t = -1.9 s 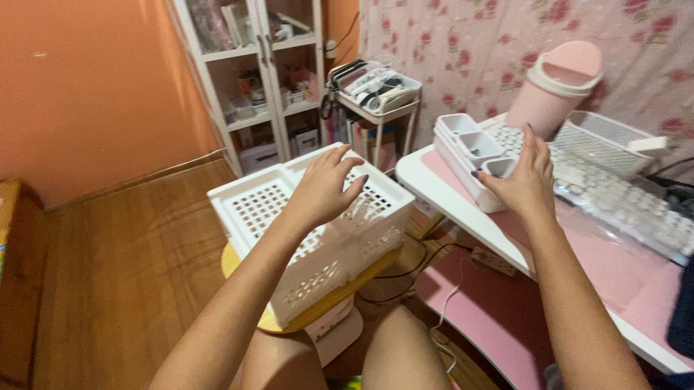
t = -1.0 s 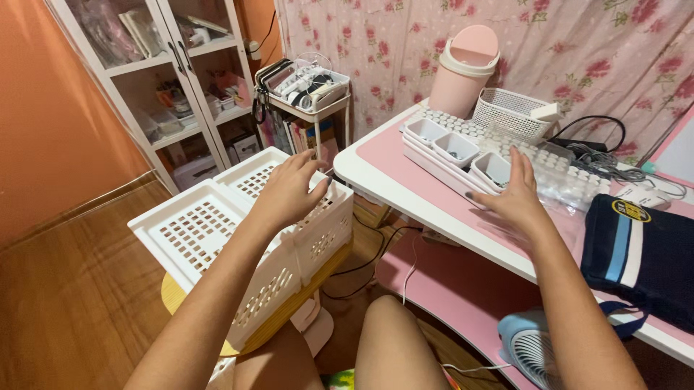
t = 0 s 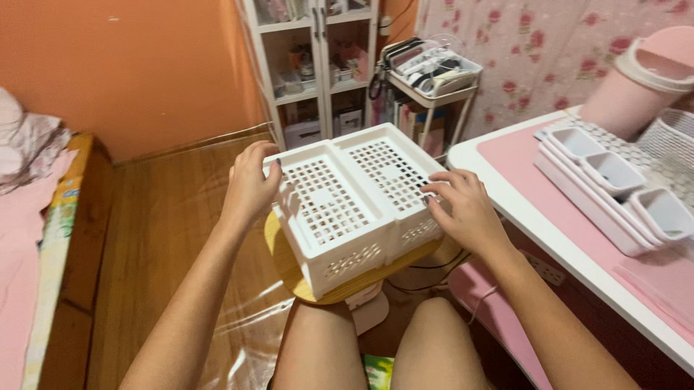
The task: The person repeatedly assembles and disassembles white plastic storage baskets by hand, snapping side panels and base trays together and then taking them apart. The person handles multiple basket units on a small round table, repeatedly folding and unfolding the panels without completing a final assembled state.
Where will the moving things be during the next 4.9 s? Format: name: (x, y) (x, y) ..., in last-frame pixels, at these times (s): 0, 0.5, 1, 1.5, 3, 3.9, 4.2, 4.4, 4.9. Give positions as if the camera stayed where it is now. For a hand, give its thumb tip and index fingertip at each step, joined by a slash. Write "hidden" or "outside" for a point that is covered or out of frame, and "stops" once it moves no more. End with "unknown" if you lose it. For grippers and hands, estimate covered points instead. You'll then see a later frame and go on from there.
white basket base with side panels: (331, 241) (321, 246) (307, 246) (260, 200) (273, 183) (272, 210) (268, 219) (267, 227) (255, 225)
white perforated basket tray: (323, 199) (317, 201) (298, 202) (248, 145) (268, 125) (267, 147) (265, 157) (267, 163) (292, 177)
left hand: (277, 165)/(274, 150) (278, 193)/(263, 170) (237, 182)/(239, 180) (175, 175)/(174, 183) (189, 193)/(175, 176) (196, 201)/(170, 165) (191, 227)/(173, 195) (187, 221)/(167, 187) (219, 198)/(226, 161)
right hand: (430, 202)/(426, 191) (391, 214)/(386, 207) (377, 223)/(370, 214) (319, 222)/(330, 183) (350, 187)/(355, 163) (340, 203)/(342, 180) (338, 213)/(339, 198) (348, 199)/(360, 164) (277, 175)/(264, 128)

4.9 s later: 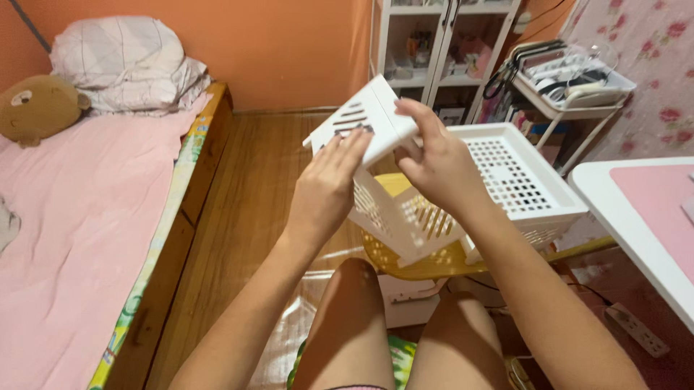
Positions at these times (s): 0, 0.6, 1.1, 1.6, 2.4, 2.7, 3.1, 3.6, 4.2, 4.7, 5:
white basket base with side panels: (380, 200) (389, 212) (393, 208) (398, 209) (395, 212) (385, 196) (371, 190) (388, 190) (384, 203) (383, 220) (383, 222)
white perforated basket tray: (418, 163) (427, 185) (439, 183) (442, 186) (447, 184) (425, 173) (378, 132) (392, 131) (375, 149) (365, 172) (364, 175)
left hand: (344, 167)/(363, 134) (369, 182)/(393, 154) (404, 184)/(427, 154) (412, 190)/(438, 161) (409, 188)/(427, 160) (381, 164)/(403, 134) (301, 177)/(301, 141) (320, 174)/(308, 141) (416, 157)/(421, 125) (427, 170)/(448, 142) (430, 171)/(441, 157)
right hand: (402, 157)/(404, 108) (418, 168)/(409, 141) (435, 178)/(440, 146) (443, 196)/(446, 159) (439, 210)/(462, 159) (412, 214)/(441, 163) (436, 199)/(471, 166) (459, 174)/(455, 165) (447, 184)/(457, 154) (445, 197)/(454, 165) (444, 193)/(451, 156)

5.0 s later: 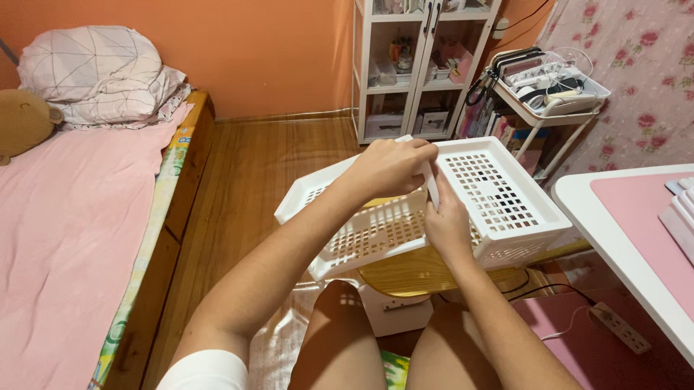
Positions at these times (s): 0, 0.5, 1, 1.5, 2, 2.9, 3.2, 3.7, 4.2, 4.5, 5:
white basket base with side panels: (369, 230) (373, 237) (376, 231) (378, 241) (379, 241) (363, 237) (360, 232) (364, 233) (354, 225) (342, 223) (356, 224)
white perforated basket tray: (347, 182) (350, 183) (352, 180) (374, 191) (374, 195) (388, 190) (390, 180) (394, 186) (350, 174) (337, 160) (348, 157)
left hand: (415, 176)/(425, 161) (419, 172)/(431, 171) (408, 178)/(415, 128) (370, 224)/(372, 181) (314, 234)/(308, 214) (329, 228)/(318, 187) (329, 219)/(320, 180) (329, 218)/(322, 179) (283, 210)/(280, 187) (270, 199)/(275, 186) (300, 178)/(305, 175)
right hand: (429, 197)/(435, 160) (433, 204)/(437, 164) (438, 201)/(441, 164) (441, 237)/(451, 206) (437, 247)/(452, 215) (375, 216)/(361, 179) (391, 208)/(364, 178) (382, 208)/(358, 182) (437, 211)/(457, 177) (432, 169)/(420, 163) (434, 166)/(414, 162)

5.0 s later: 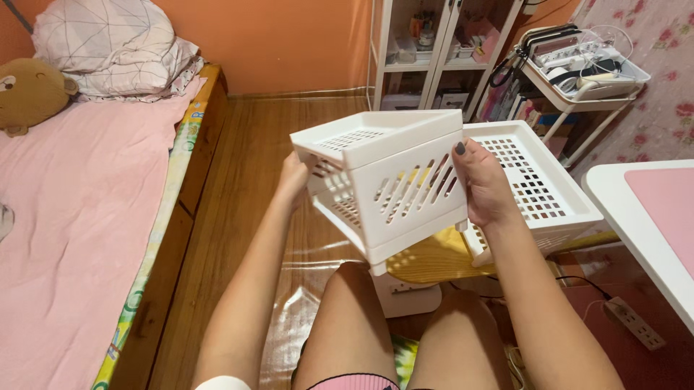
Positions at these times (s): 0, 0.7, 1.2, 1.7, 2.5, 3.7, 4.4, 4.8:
white basket base with side panels: (374, 206) (394, 207) (402, 212) (385, 210) (373, 213) (355, 208) (392, 221) (428, 244)
white perforated basket tray: (369, 135) (400, 147) (404, 149) (430, 178) (433, 207) (421, 184) (414, 153) (423, 173)
left hand: (316, 156)/(321, 153) (320, 165)/(318, 154) (360, 171)/(365, 182) (411, 157)/(394, 150) (422, 131)/(401, 155) (364, 112)/(363, 134) (361, 190)/(357, 198) (406, 245)/(389, 223)
right hand: (464, 147)/(441, 142) (422, 203)/(420, 199) (441, 190)/(438, 196) (444, 164)/(433, 130) (424, 148)/(420, 147) (418, 111)/(394, 121) (441, 167)/(429, 167) (454, 166)/(444, 170)

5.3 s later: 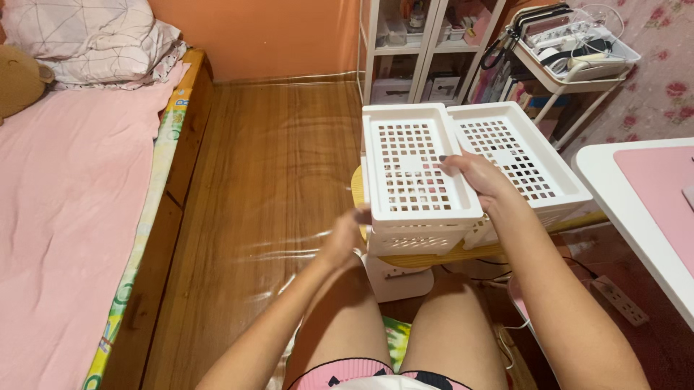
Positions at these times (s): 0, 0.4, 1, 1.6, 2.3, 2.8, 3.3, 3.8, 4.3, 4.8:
white basket base with side panels: (418, 233) (388, 214) (367, 200) (372, 225) (368, 210) (373, 186) (369, 186) (370, 185) (361, 181) (289, 165)
white perforated basket tray: (415, 165) (420, 162) (432, 164) (460, 194) (450, 177) (445, 169) (454, 169) (440, 168) (442, 170) (415, 177)
left hand: (362, 213)/(377, 207) (368, 136)/(357, 105) (368, 82)/(373, 69) (385, 104)/(418, 59) (372, 100)/(379, 79) (371, 120)/(382, 99) (385, 135)/(397, 113) (383, 141)/(401, 119) (364, 124)/(371, 103) (240, 106)/(239, 87)
right hand: (446, 163)/(436, 160) (458, 155)/(448, 153) (458, 131)/(460, 105) (423, 117)/(437, 61) (439, 90)/(440, 59) (451, 55)/(427, 81) (467, 61)/(444, 82) (459, 64)/(443, 80) (461, 55)/(439, 78) (428, 68)/(418, 95)

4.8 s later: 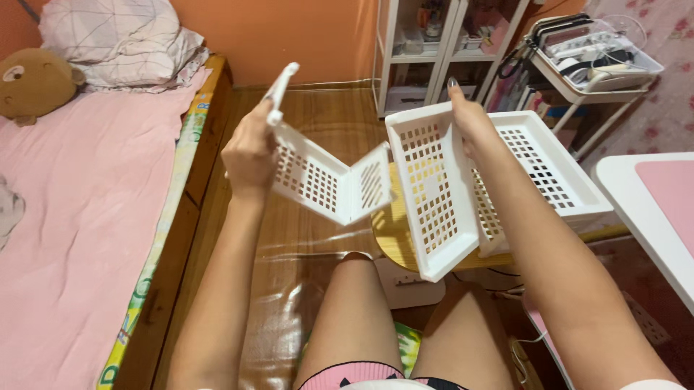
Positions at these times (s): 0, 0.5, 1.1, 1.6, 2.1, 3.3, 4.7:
white basket base with side panels: (311, 177) (268, 175) (282, 173) (283, 169) (341, 171) (410, 171) (445, 134)
white perforated basket tray: (434, 190) (417, 201) (416, 213) (423, 218) stops
left hand: (267, 119)/(267, 100) (197, 154)/(184, 130) (210, 154)/(202, 128) (206, 148)/(197, 125) (252, 147)/(245, 127) (345, 181)/(347, 174) (381, 152)/(383, 121)
right hand: (451, 82)/(439, 109) (426, 119)/(430, 139) (420, 140)/(429, 157) (425, 138)/(431, 133) (457, 176)/(447, 156) (480, 190)/(483, 177) (461, 158)/(447, 134)

